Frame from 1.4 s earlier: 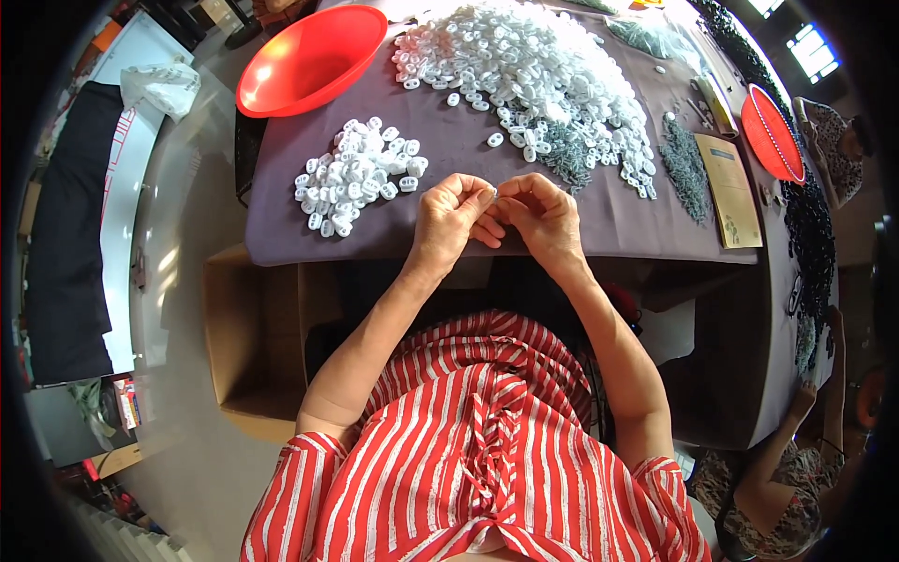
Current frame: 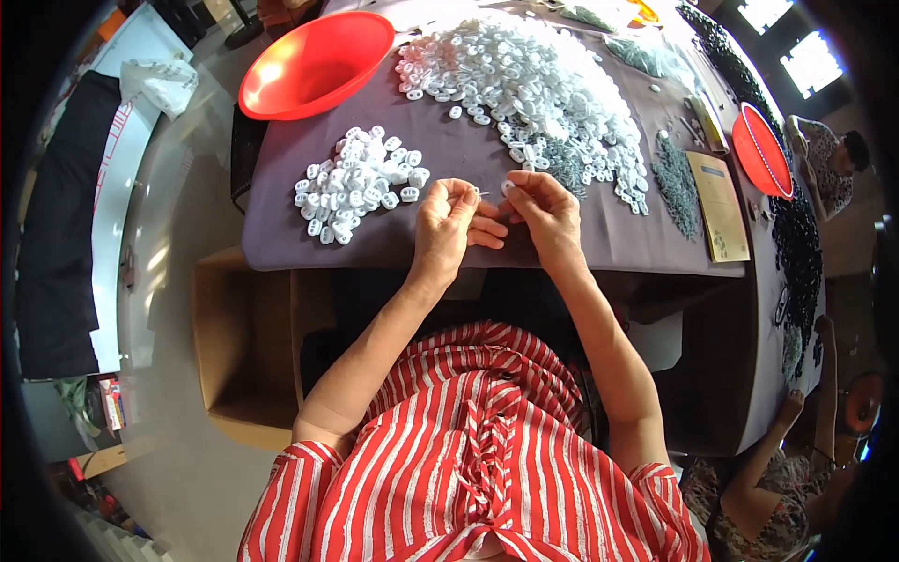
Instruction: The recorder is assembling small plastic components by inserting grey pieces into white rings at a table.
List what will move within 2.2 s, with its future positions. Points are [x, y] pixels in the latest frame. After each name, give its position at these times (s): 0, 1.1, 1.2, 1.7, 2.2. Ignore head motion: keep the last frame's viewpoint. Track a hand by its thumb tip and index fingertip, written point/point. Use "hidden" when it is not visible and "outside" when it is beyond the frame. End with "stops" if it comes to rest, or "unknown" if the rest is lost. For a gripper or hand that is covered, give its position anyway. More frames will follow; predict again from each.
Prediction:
left hand: [476, 186]/[477, 189] [487, 196]/[485, 200] stops

